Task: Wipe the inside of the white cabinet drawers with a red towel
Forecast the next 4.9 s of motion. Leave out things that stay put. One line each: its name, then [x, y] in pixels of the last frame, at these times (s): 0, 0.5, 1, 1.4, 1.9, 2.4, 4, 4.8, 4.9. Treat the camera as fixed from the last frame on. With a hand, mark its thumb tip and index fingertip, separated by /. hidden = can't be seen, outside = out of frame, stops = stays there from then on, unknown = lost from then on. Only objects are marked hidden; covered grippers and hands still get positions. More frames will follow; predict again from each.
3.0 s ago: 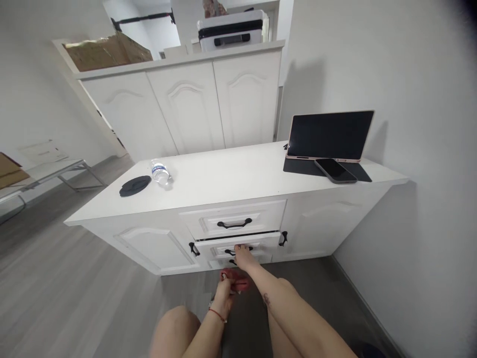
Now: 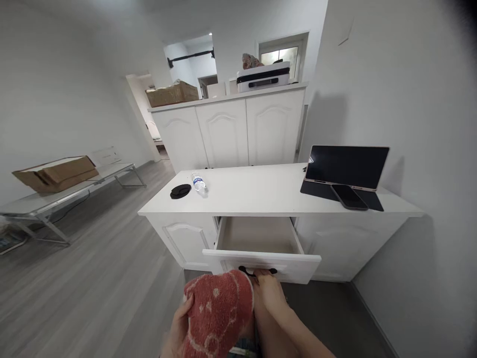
red patterned towel: [218, 313] [246, 319] [271, 259] [234, 249] [242, 238] [248, 230] [233, 260] [289, 244] [282, 243]
white drawer with black handle: [259, 263] [257, 273] [249, 273] [258, 276] [258, 278] [258, 281] [257, 279] [256, 254] [256, 254]
left hand: [197, 295]/[202, 290] [222, 294]/[229, 290] [243, 281]/[248, 285] [254, 282]/[252, 280] unknown

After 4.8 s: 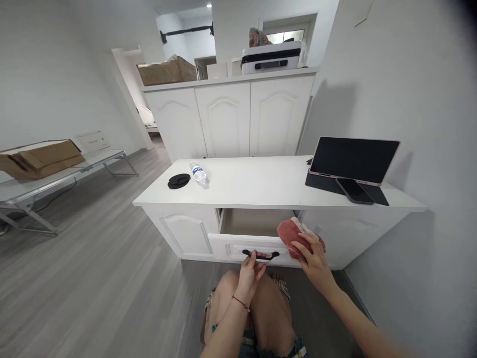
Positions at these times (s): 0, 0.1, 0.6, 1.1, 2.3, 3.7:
red patterned towel: [297, 238] [289, 236] [232, 237] [256, 238] hidden [334, 259]
white drawer with black handle: [262, 247] [262, 247] [265, 248] [264, 247] [263, 247] [261, 230]
left hand: [257, 253]/[257, 256] [255, 252]/[257, 255] [247, 258]/[251, 253] [246, 259]/[252, 259] [237, 287]/[242, 276] [259, 237]/[255, 239]
right hand: [297, 251]/[290, 244] [287, 249]/[280, 244] [230, 251]/[221, 249] [254, 255]/[244, 256] unknown

